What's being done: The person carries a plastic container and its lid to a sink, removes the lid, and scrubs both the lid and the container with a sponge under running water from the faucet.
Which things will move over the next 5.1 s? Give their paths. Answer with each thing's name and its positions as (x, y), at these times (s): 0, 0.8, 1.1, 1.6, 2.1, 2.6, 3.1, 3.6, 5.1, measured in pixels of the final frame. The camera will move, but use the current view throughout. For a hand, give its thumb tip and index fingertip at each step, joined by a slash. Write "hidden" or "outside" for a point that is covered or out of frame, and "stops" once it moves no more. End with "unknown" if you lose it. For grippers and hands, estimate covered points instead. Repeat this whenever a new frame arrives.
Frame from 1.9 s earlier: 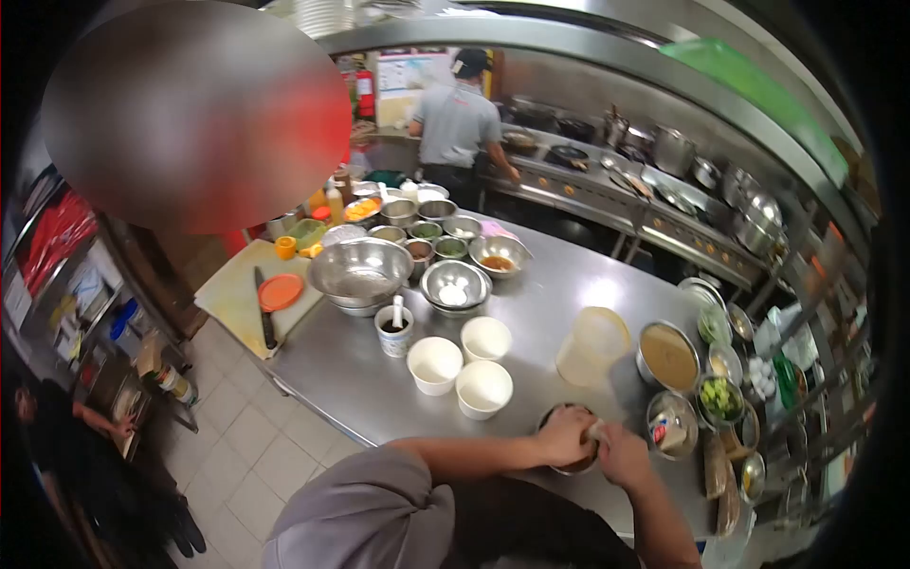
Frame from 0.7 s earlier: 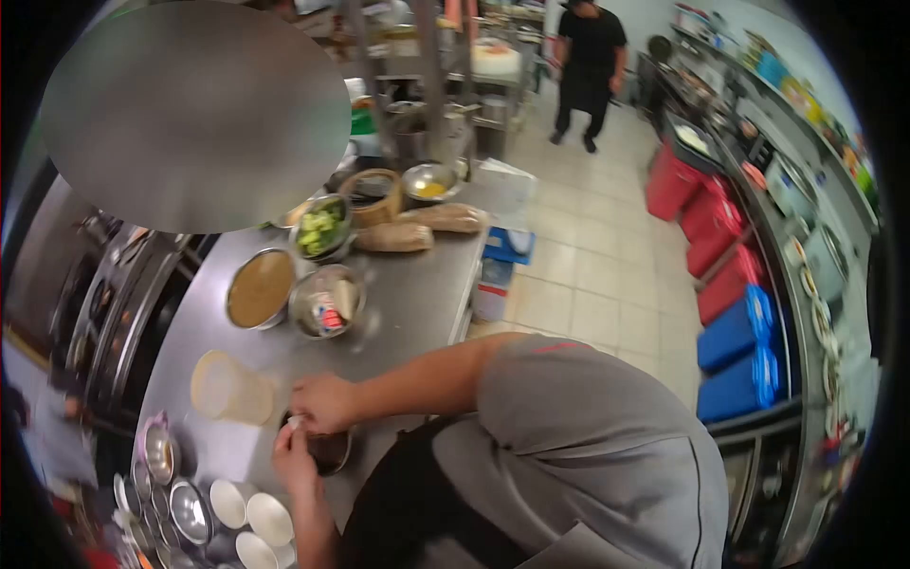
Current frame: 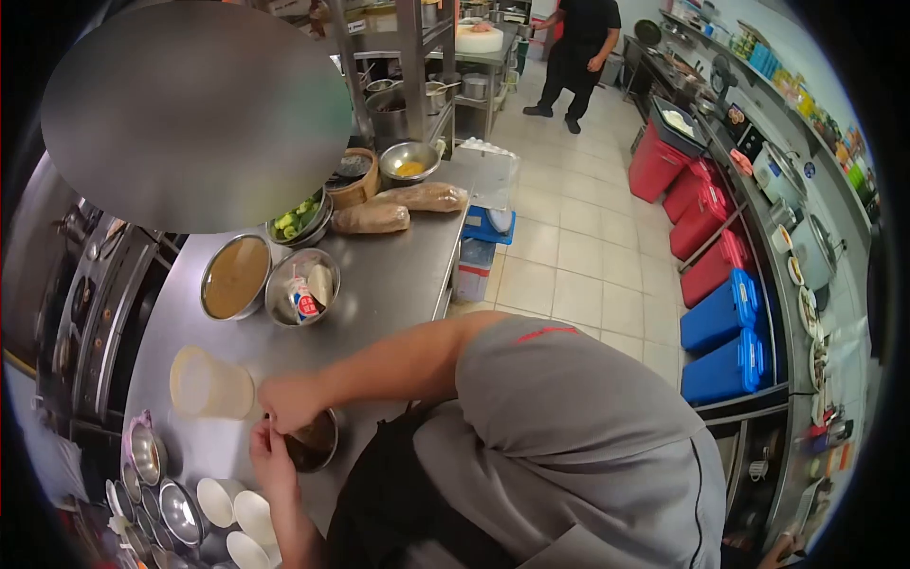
orange plastic lid: outside outside outside outside outside outside outside outside (584, 278)
translucent plastic container: (210, 384) (210, 384) (210, 384) (210, 384) (210, 384) (210, 384) (210, 385) (247, 400) (585, 273)
small steel bowl: (304, 437) (304, 437) (301, 428) (172, 268) (214, 234) (213, 243) (213, 243) (213, 243) hidden
plastic bag of brown paste: (301, 432) (293, 430) (295, 427) (167, 268) (211, 232) (206, 252) (206, 252) hidden hidden
left hand: (275, 427)/(275, 424) (284, 465)/(260, 456) (304, 486)/(290, 479) (314, 483)/(298, 479) (315, 479)/(293, 474) (319, 484)/(301, 483) (318, 504)/(314, 504) outside (607, 333)/(624, 318)
right hand: (284, 424)/(286, 416) (308, 381)/(308, 377) (312, 396)/(321, 394) (186, 238)/(193, 248) (226, 224)/(222, 226) (188, 229)/(193, 228) (225, 422)/(203, 404) (260, 429)/(251, 414) (635, 308)/(634, 295)

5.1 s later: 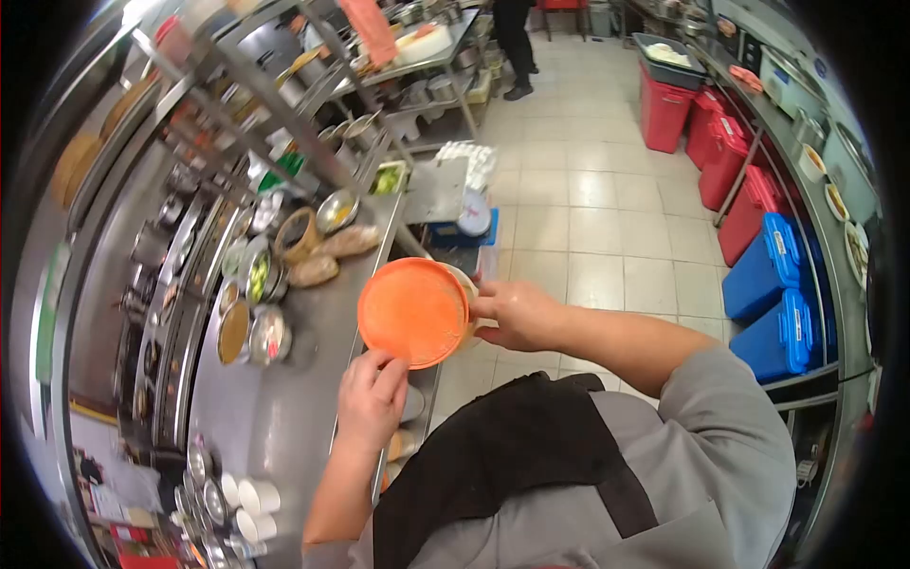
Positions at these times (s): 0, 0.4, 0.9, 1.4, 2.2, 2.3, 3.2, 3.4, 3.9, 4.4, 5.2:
orange plastic lid: (412, 312) (508, 186) (563, 115) (558, 69) (573, 25) (578, 23) (573, 4) outside outside outside outside
translucent plastic container: (454, 294) (524, 162) (554, 95) (567, 62) (584, 22) (589, 20) (581, 3) outside outside outside outside
left hand: (401, 375)/(403, 363) (487, 199)/(478, 193) (539, 103)/(541, 113) (544, 57)/(545, 64) (561, 15)/(566, 22) (567, 13)/(571, 21) outside/(570, 0) outside outside outside outside
right hand: (484, 334)/(476, 320) (550, 207)/(549, 190) (580, 127)/(579, 114) (580, 67)/(580, 62) (582, 22)/(582, 19) (586, 20)/(586, 17) outside outside outside outside outside

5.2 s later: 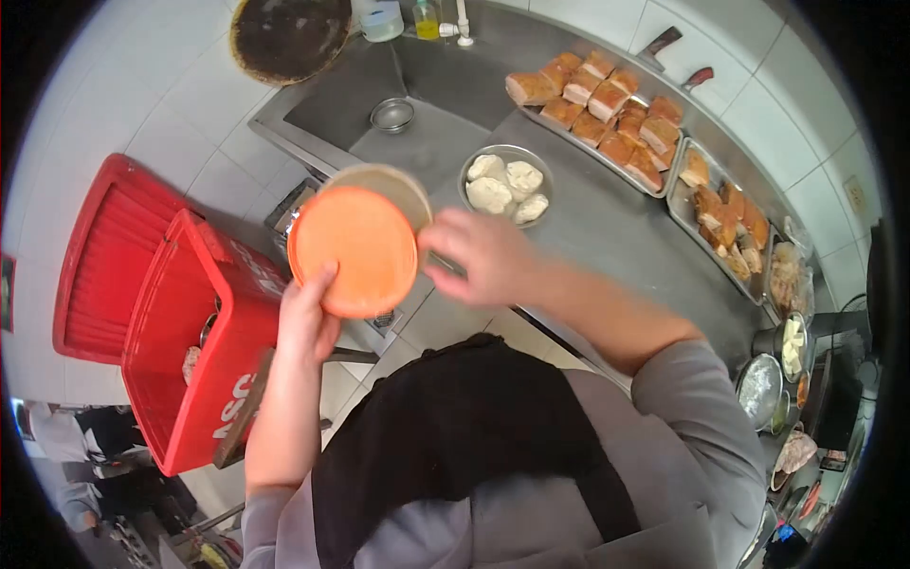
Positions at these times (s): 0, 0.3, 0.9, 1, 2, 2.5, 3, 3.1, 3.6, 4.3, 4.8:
orange plastic lid: (353, 252) (363, 115) (435, 170) (429, 176) (462, 181) stops
translucent plastic container: (387, 191) (402, 90) (413, 186) (407, 179) stops
left hand: (329, 262)/(335, 243) (345, 116)/(350, 120) (411, 155)/(410, 164) (408, 156)/(408, 165) (417, 66)/(414, 68) (454, 24)/(455, 25) (431, 164)/(430, 164) (424, 180)/(423, 179) (435, 169)/(430, 167) stops
right hand: (437, 270)/(427, 243) (410, 125)/(412, 119) (420, 162)/(431, 166) (421, 134)/(431, 137) (471, 164)/(475, 147) stops

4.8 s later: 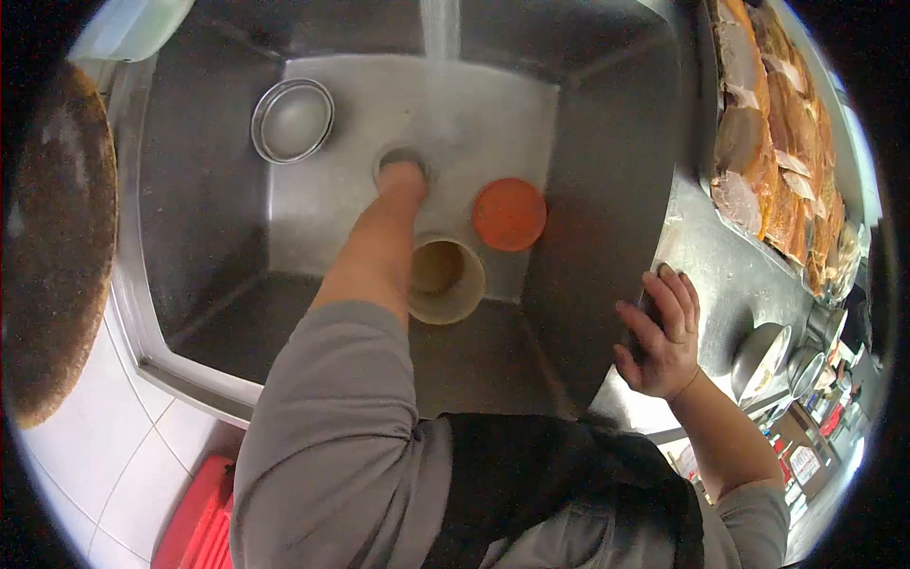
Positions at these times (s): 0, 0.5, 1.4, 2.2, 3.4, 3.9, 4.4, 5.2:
blue sponge with mesh scourer: hidden hidden hidden hidden hidden (325, 251) (384, 272) (392, 90)
left hand: (416, 180)/(410, 179) (407, 172)/(401, 168) (231, 484)/(233, 474) unknown
right hand: (622, 346)/(625, 307) (626, 348)/(629, 309) (627, 363)/(632, 340) (629, 356)/(631, 323) (630, 355)/(633, 325) (392, 220)/(422, 186) (402, 186)/(424, 164) (426, 39)/(445, 7)

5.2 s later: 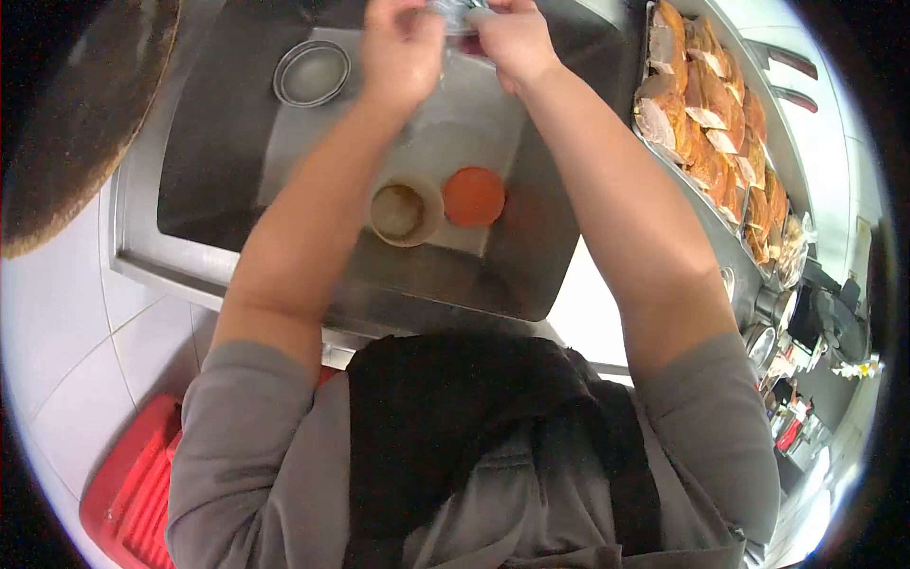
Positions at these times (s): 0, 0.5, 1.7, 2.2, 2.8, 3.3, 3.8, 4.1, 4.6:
orange plastic lid: (473, 196) (470, 209) (398, 46) (429, 68) (435, 113) (442, 29) (437, 33) (463, 21) (454, 64)
blue sponge with mesh scourer: (456, 14) (574, 161) (410, 65) (464, 70) (439, 65) (471, 42) (479, 20) (420, 27) (432, 26)
left hand: (437, 22)/(436, 15) (453, 183)/(451, 184) (376, 58)/(380, 38) (389, 78)/(400, 63) (422, 49)/(426, 58) (411, 9)/(428, 19) (397, 22)/(421, 20) (407, 22)/(441, 22) (432, 59)/(439, 46)
right hand: (463, 8)/outside (602, 150)/(587, 128) (434, 73)/(417, 46) (445, 51)/(441, 23) (439, 47)/(442, 36) (467, 21)/(478, 13) (472, 23)/(490, 5) (425, 47)/(425, 19) (445, 32)/(434, 21)

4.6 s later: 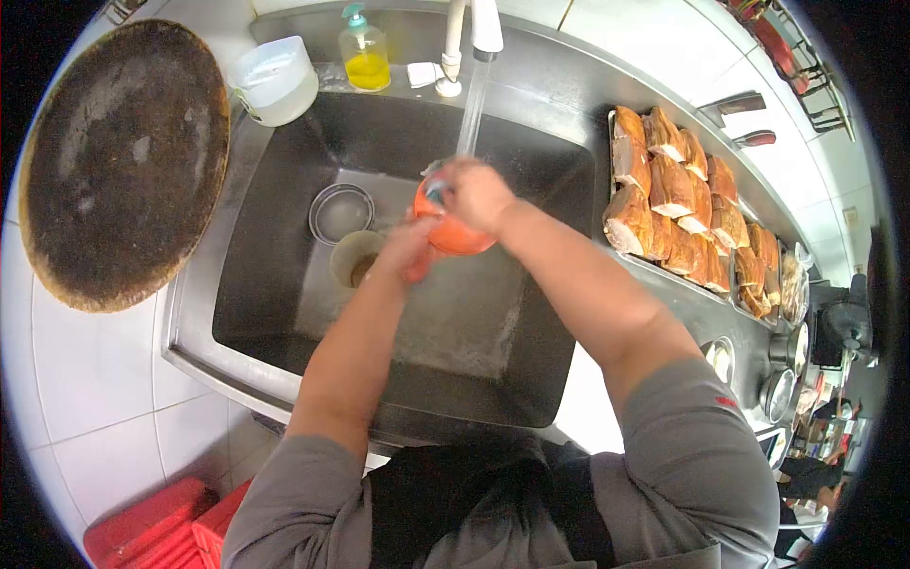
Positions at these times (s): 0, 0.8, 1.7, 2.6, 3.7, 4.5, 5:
orange plastic lid: (455, 220) (461, 199) (419, 169) (466, 198) (427, 174) (456, 172) (446, 185)
blue sponge with mesh scourer: (435, 186) (436, 192) (422, 194) (485, 163) (464, 171) (495, 137) (468, 137)
left hand: (438, 215)/(443, 200) (424, 188)/(456, 188) (398, 159)/(423, 156) (436, 181)/(441, 176) (396, 165)/(427, 154) (429, 164)/(439, 153) (415, 170)/(424, 159)
right hand: (446, 192)/(436, 181) (436, 203)/(436, 186) (424, 205)/(423, 177) (460, 139)/(462, 145) (455, 199)/(450, 170) (484, 141)/(493, 127) (458, 152)/(455, 130)

